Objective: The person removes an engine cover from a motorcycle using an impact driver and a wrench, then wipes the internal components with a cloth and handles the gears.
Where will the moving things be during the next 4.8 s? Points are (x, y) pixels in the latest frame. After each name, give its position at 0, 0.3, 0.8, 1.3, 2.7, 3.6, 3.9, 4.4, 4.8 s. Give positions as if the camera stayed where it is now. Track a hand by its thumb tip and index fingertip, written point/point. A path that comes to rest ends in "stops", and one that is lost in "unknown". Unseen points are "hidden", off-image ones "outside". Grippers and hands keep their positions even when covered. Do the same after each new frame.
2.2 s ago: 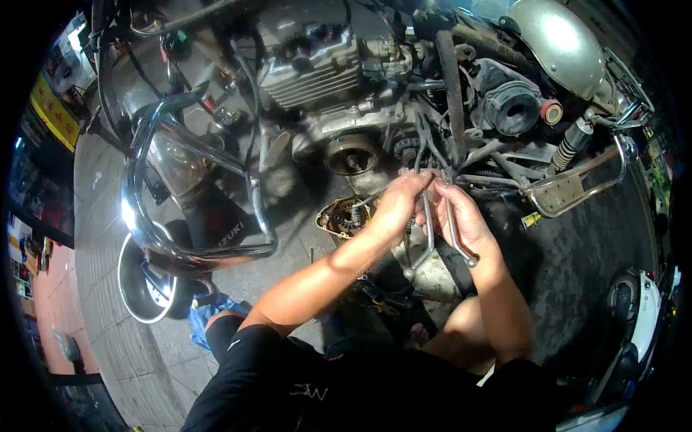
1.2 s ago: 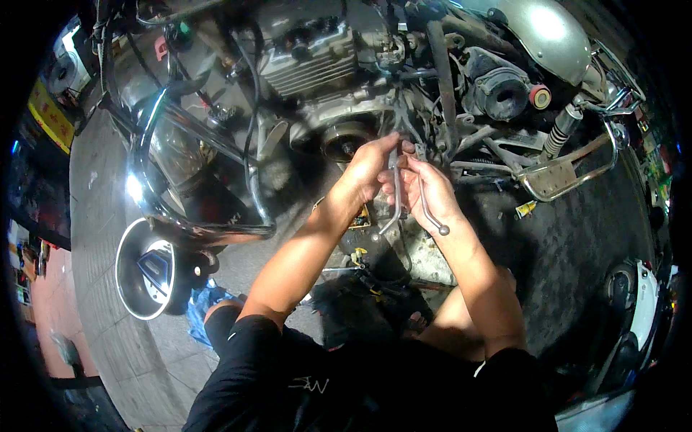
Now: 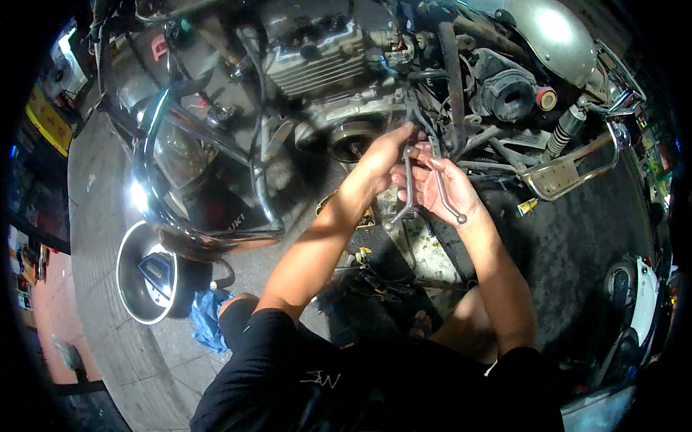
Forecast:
long metal pliers: (419, 160) (415, 156) (410, 153) (409, 148) (432, 149) (422, 136) (438, 131) (443, 118) (441, 116)
left hand: (407, 126)/(422, 139) (412, 147)/(418, 150) (403, 179)/(399, 174) (418, 201)/(391, 168) (378, 192)/(379, 176) (436, 87)/(419, 64) (440, 92)/(425, 65) (424, 88)/(412, 67) (408, 78)/(400, 67)
right hand: (433, 156)/(406, 152) (422, 143)/(397, 153) (416, 143)/(387, 162) (411, 146)/(393, 168) (428, 177)/(422, 173) (412, 148)/(421, 140) (426, 145)/(434, 138) (446, 151)/(449, 146) (451, 153)/(455, 139)

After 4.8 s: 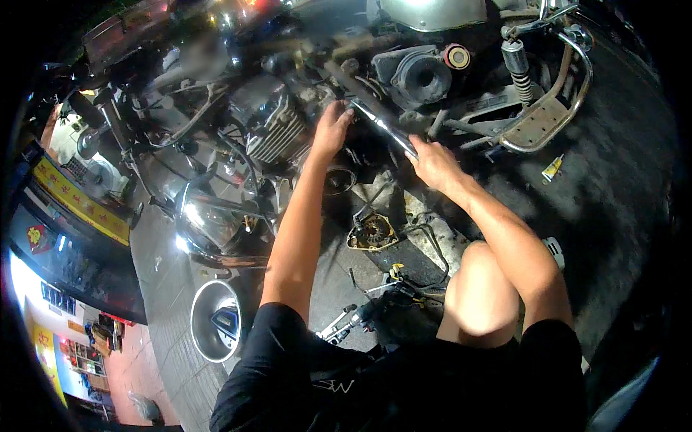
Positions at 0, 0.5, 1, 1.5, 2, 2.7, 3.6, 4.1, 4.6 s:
long metal pliers: (385, 127) (378, 133) (396, 154) (431, 169) (427, 161) (397, 156) (390, 159) (499, 212) hidden
short dark tube: hidden hidden (342, 133) (342, 173) (428, 240) hidden hidden hidden hidden
left hand: (348, 111)/(343, 104) (343, 116)/(346, 103) (356, 149)/(348, 136) (345, 184)/(355, 180) (432, 239)/(426, 229) (382, 181)/(386, 174) (374, 191)/(379, 182) (386, 194)/(390, 188) (392, 204)/(394, 199)
right hand: (407, 154)/(409, 140) (405, 160)/(406, 138) (433, 181)/(424, 150) (455, 193)/(452, 177) (448, 184)/(441, 172) (406, 167)/(400, 171) (400, 176)/(399, 183) (506, 228)/(508, 228) (506, 293)/(507, 296)

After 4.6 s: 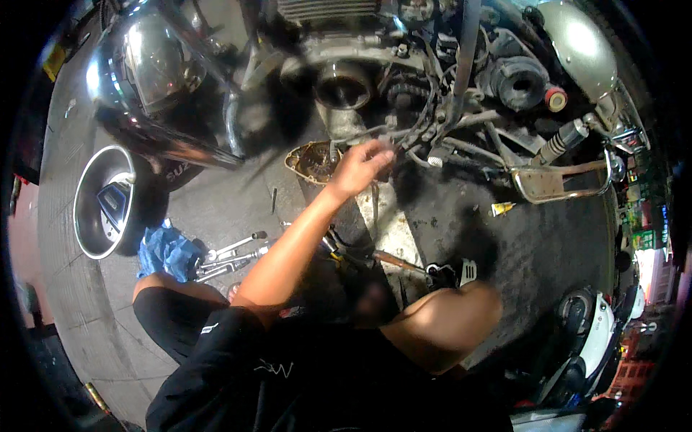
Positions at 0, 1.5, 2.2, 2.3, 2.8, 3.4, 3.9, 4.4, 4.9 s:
blue cordless impact driver: hidden (283, 248) (354, 214) (355, 219) (334, 223) (428, 197) (451, 194) (450, 177) (452, 166)
long steel socket: hidden hidden hidden hidden (285, 239) (382, 100) (435, 114) (434, 100) (433, 88)
left hand: (388, 156)/(388, 150) (251, 256)/(251, 245) (261, 241)/(258, 234) (286, 251)/(278, 243) (282, 244)/(273, 240) (388, 103)/(397, 120) (454, 124)/(456, 140) (453, 116)/(458, 125) (452, 105)/(457, 112)
right hand: (422, 290)/(419, 292) (276, 264)/(287, 263) (345, 229)/(346, 234) (345, 234)/(346, 238) (327, 242)/(330, 235) (402, 207)/(399, 204) (426, 198)/(433, 190) (427, 183)/(430, 178) (428, 170)/(431, 166)

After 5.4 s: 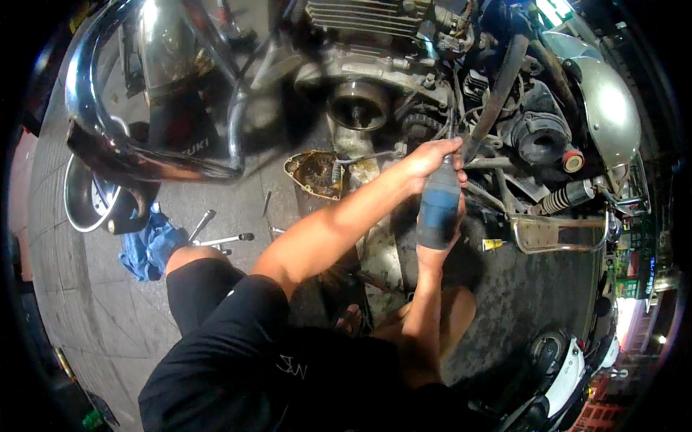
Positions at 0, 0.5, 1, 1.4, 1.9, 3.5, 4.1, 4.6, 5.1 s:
blue cordless impact driver: (439, 205) (448, 208) (448, 209) (398, 257) (335, 280) (288, 310) (302, 308) (297, 298) (289, 289)
long steel socket: (451, 122) (451, 122) (453, 128) (439, 166) (380, 213) (310, 246) (308, 245) (304, 230) (291, 221)
left hand: (458, 138)/(458, 153) (465, 142)/(466, 152) (465, 151)/(468, 161) (435, 204)/(435, 218) (377, 238)/(374, 244) (312, 284)/(308, 278) (316, 276)/(316, 276) (315, 260)/(314, 257) (306, 267)/(283, 245)
right hand: (425, 204)/(458, 189) (431, 206)/(448, 197) (429, 208)/(452, 199) (373, 257)/(412, 245) (331, 292)/(357, 266) (299, 231)/(302, 227) (343, 246)/(342, 232) (444, 148)/(455, 122) (424, 166)/(433, 135)

